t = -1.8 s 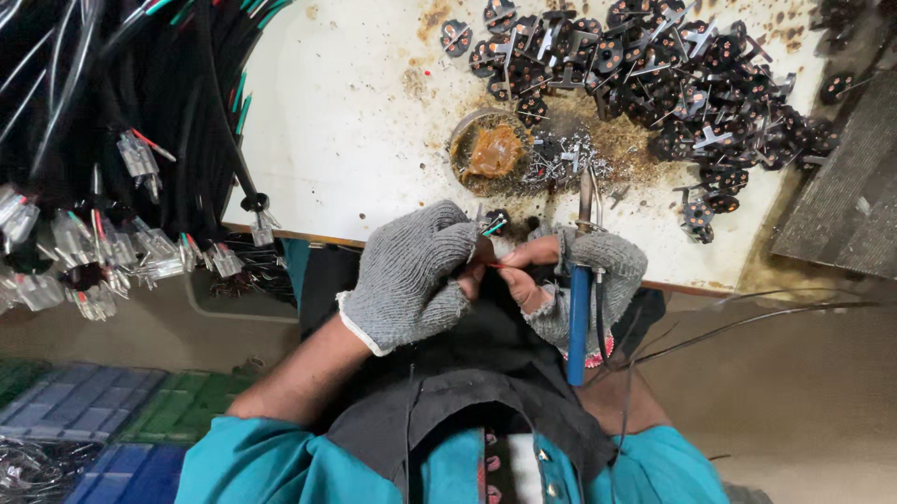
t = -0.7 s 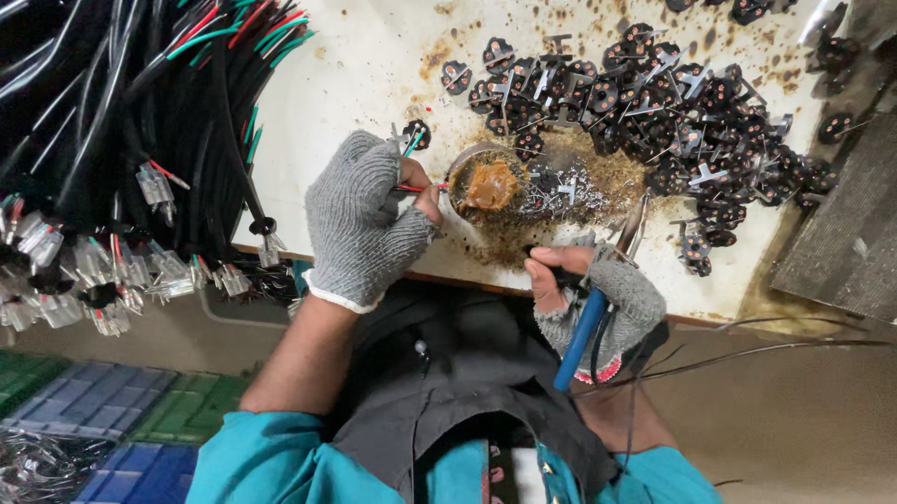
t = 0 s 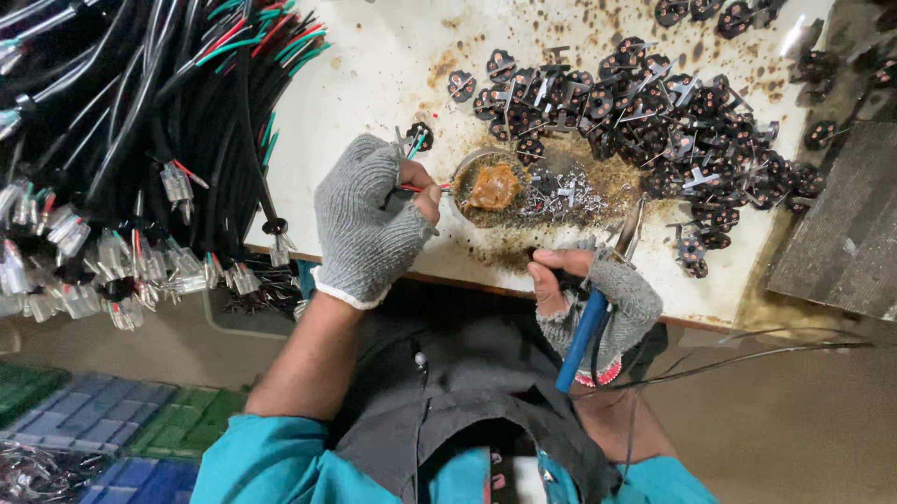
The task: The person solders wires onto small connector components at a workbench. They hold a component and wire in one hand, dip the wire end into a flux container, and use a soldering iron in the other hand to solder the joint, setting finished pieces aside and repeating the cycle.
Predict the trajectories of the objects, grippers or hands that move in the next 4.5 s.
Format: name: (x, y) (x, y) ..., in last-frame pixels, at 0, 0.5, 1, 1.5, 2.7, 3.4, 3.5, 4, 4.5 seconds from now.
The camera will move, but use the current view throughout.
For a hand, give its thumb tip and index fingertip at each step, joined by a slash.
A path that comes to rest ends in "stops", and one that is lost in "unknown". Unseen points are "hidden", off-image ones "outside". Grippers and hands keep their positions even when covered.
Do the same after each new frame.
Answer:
blue-handled soldering iron: (598, 297) (599, 297) (579, 335) (540, 313) (544, 320) (521, 339) stops
black cable with red and green wires: (399, 182) (402, 188) (450, 327) (469, 295) (468, 279) (467, 265) stops
round black connector with metal tab: (419, 137) (422, 142) (496, 302) (490, 285) (486, 264) (480, 251) stops
left hand: (432, 196)/(421, 190) (435, 198)/(421, 193) (472, 360)/(458, 346) (471, 317)/(464, 301) (473, 278)/(471, 265) (474, 274)/(470, 254) stops
right hand: (533, 267)/(563, 263) (540, 270)/(574, 266) (506, 324)/(545, 308) (504, 295)/(505, 279) (500, 333)/(518, 278) (507, 326)/(508, 321) (496, 322)/(511, 338) (515, 335)/(513, 320) (505, 333)/(520, 343)

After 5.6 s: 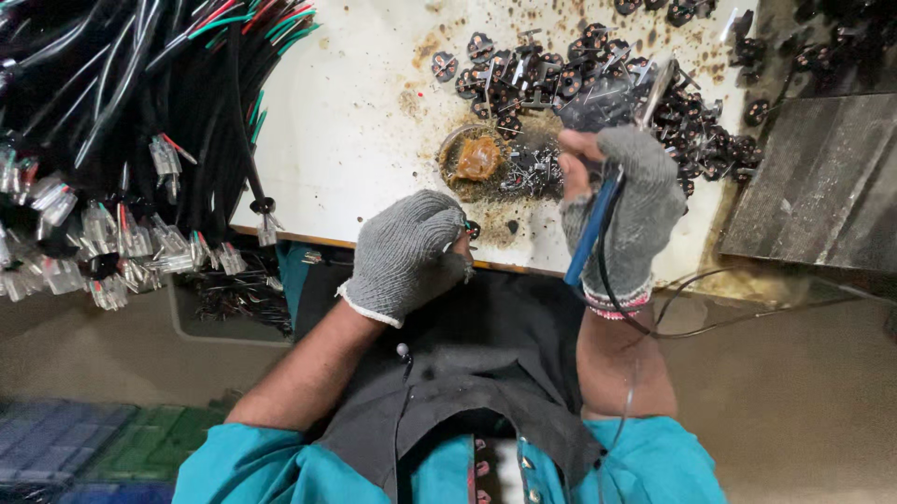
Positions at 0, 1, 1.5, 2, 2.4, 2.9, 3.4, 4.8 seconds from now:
blue-handled soldering iron: (612, 185) (572, 125) (586, 180) (568, 251) (531, 267) (525, 264) (543, 258) (562, 264)
black cable with red and green wires: (460, 235) (460, 235) (462, 231) (464, 228) (464, 227) (464, 229) (472, 239) outside
round black connector with metal tab: (471, 230) (471, 228) (471, 226) (473, 226) (472, 225) (472, 224) (485, 234) (599, 16)
black cable with red and green wires: (234, 105) (234, 105) (234, 105) (234, 105) (234, 105) (234, 105) (234, 105) (337, 149)
round black connector with metal tab: hidden hidden (535, 127) (514, 223) (511, 222) (514, 210) hidden (495, 224)
left hand: (464, 235)/(457, 230) (461, 232)/(453, 230) (464, 229)/(456, 227) (469, 233)/(460, 225) (463, 250)/(459, 227) (463, 233)/(456, 227) (474, 249)/(468, 239) (346, 191)/(328, 173)
right hand: (562, 151)/(606, 140) (530, 108)/(556, 71) (532, 154)/(560, 136) (513, 238)/(536, 223) (498, 248)/(498, 235) (516, 246)/(499, 230) (485, 259)/(506, 222) (497, 252)/(525, 220)

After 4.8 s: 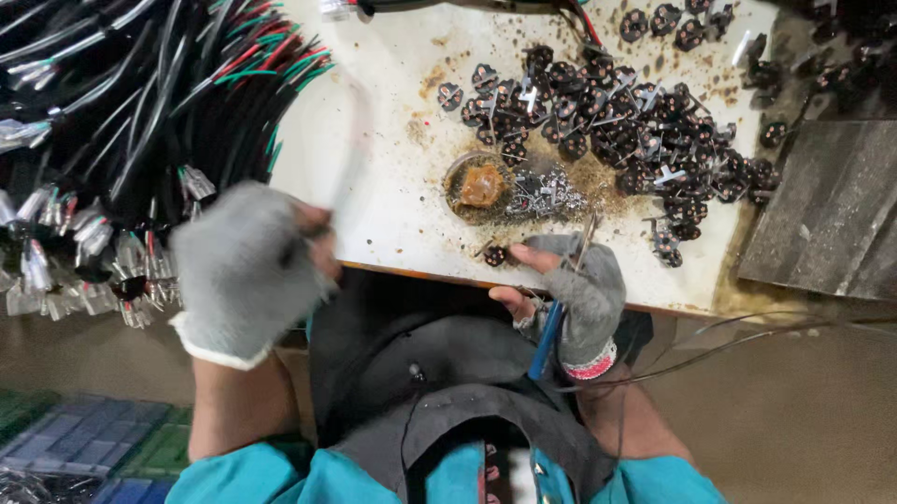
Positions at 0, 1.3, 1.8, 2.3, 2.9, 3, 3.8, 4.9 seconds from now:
blue-handled soldering iron: (561, 301) (571, 303) (567, 304) (551, 281) (534, 285) (536, 292) (546, 339) (539, 338)
black cable with red and green wires: (336, 189) (470, 300) (471, 302) (406, 216) (398, 220) (411, 262) (474, 277) (474, 276)
left hand: (343, 231)/(325, 215) (473, 308)/(473, 299) (474, 314)/(472, 297) (435, 210)/(419, 213) (432, 212)/(417, 215) (447, 242)/(432, 244) (479, 278)/(471, 259) (469, 289)/(473, 263)
right hand: (495, 286)/(523, 256) (503, 294)/(512, 292) (502, 302)/(511, 301) (509, 261)/(519, 248) (487, 265)/(515, 271) (485, 274)/(514, 266) (518, 329)/(520, 306) (519, 328)/(519, 306)

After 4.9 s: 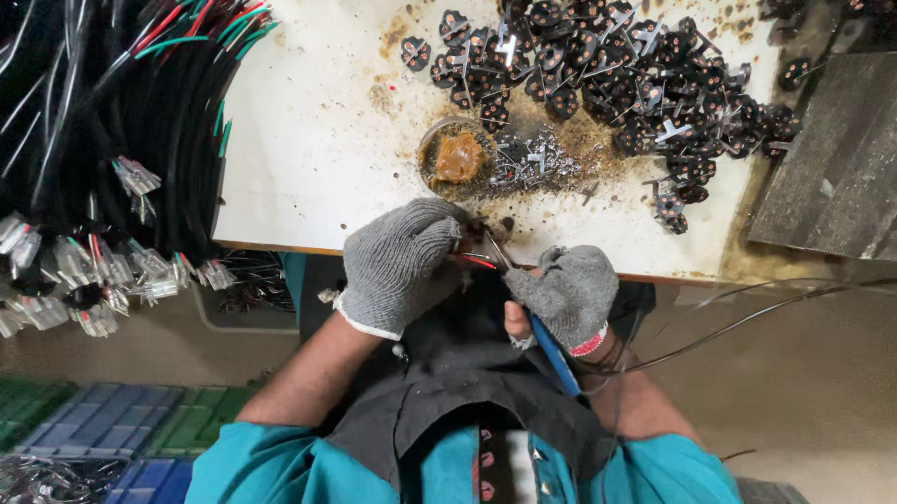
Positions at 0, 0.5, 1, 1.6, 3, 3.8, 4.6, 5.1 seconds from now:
blue-handled soldering iron: (533, 315) (537, 319) (536, 315) (537, 317) (558, 267) (578, 271) (564, 275) (559, 315)
black cable with red and green wires: (460, 253) (460, 255) (459, 253) (459, 253) (458, 254) (460, 263) (463, 271) (447, 293)
round black connector with metal tab: (476, 228) (476, 228) (476, 228) (476, 228) (475, 233) (480, 230) (484, 234) (472, 255)
left hand: (453, 270)/(454, 243) (460, 270)/(452, 242) (464, 263)/(453, 239) (463, 265)/(456, 233) (464, 266)/(456, 238) (464, 273)/(458, 264) (471, 284)/(465, 268) (472, 306)/(453, 298)
right hand: (512, 305)/(511, 283) (511, 307)/(511, 286) (511, 310)/(513, 286) (510, 306)/(511, 286) (488, 271)/(501, 246) (491, 279)/(508, 250) (492, 272)/(502, 269) (492, 300)/(506, 301)

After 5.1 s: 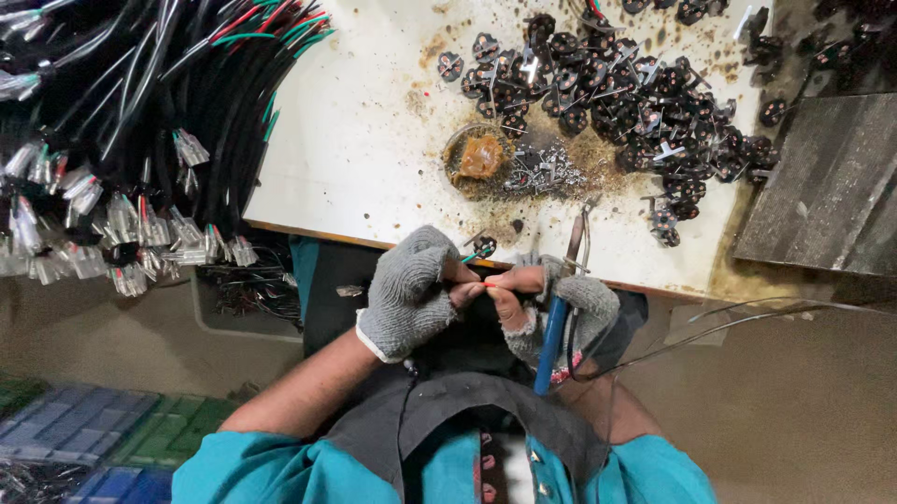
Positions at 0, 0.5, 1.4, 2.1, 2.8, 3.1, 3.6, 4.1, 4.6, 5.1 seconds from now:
blue-handled soldering iron: (562, 301) (593, 249) (586, 241) (581, 256) (541, 294) (533, 266) (531, 268) (530, 273) (542, 316) (532, 319)
black cable with red and green wires: (460, 277) (399, 159) (402, 152) (395, 160) (476, 319) (471, 246) (475, 239) (475, 242) (470, 237) (469, 235)
round black connector with metal tab: (484, 246) (427, 130) (430, 124) (419, 132) (499, 288) (483, 242) (484, 238) (484, 240) (481, 230) (480, 229)
left hand: (481, 292)/(465, 281) (428, 165)/(410, 162) (430, 159)/(419, 156) (424, 163)/(410, 163) (477, 333)/(466, 316) (471, 258)/(464, 246) (467, 263)/(466, 244) (475, 247)/(467, 242) (474, 249)/(471, 228) (473, 248)/(471, 226)
right hand: (502, 284)/(514, 287) (536, 230)/(551, 221) (529, 227)/(584, 218) (527, 231)/(563, 224) (507, 284)/(499, 265) (487, 249)/(495, 238) (496, 254)/(497, 234) (498, 262)/(497, 236) (510, 304)/(516, 285) (514, 311)/(509, 287)

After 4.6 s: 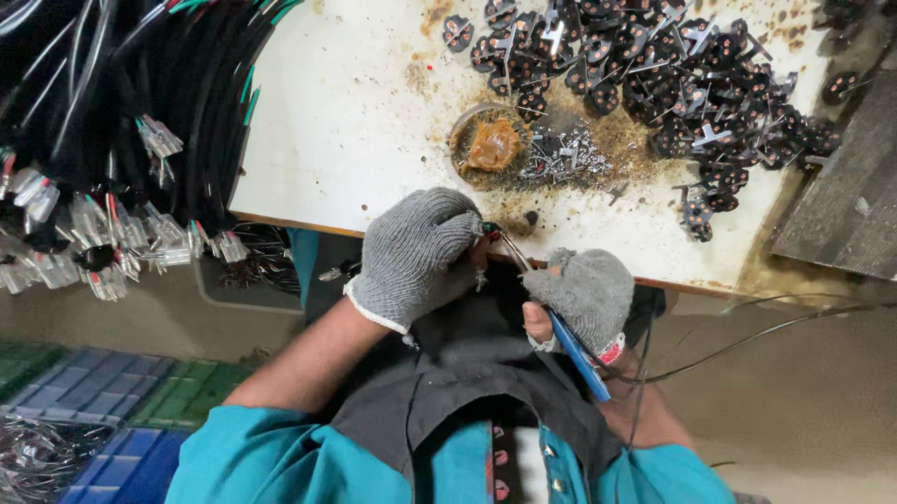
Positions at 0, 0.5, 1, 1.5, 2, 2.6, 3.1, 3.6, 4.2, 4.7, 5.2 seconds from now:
blue-handled soldering iron: (555, 319) (544, 318) (533, 312) (548, 319) (538, 319) (624, 292) (675, 249) (588, 250) (539, 301) (588, 272) (558, 281)
round black connector with metal tab: (491, 230) (489, 228) (488, 228) (491, 228) (490, 227) (492, 231) (492, 231) (490, 231) (489, 233) (487, 229) (503, 249)
round black connector with metal tab: hidden hidden hidden hidden hidden hidden (596, 216) (540, 217) (513, 248) (529, 215) (527, 218)
right hand: (520, 305)/(527, 285) (524, 308)/(519, 282) (524, 302)/(517, 288) (524, 302)/(518, 279) (521, 304)/(512, 288) (597, 318)/(606, 262) (606, 204)/(674, 189) (551, 217)/(560, 212) (508, 292)/(514, 255) (531, 235)/(541, 219) (501, 257)/(508, 243)

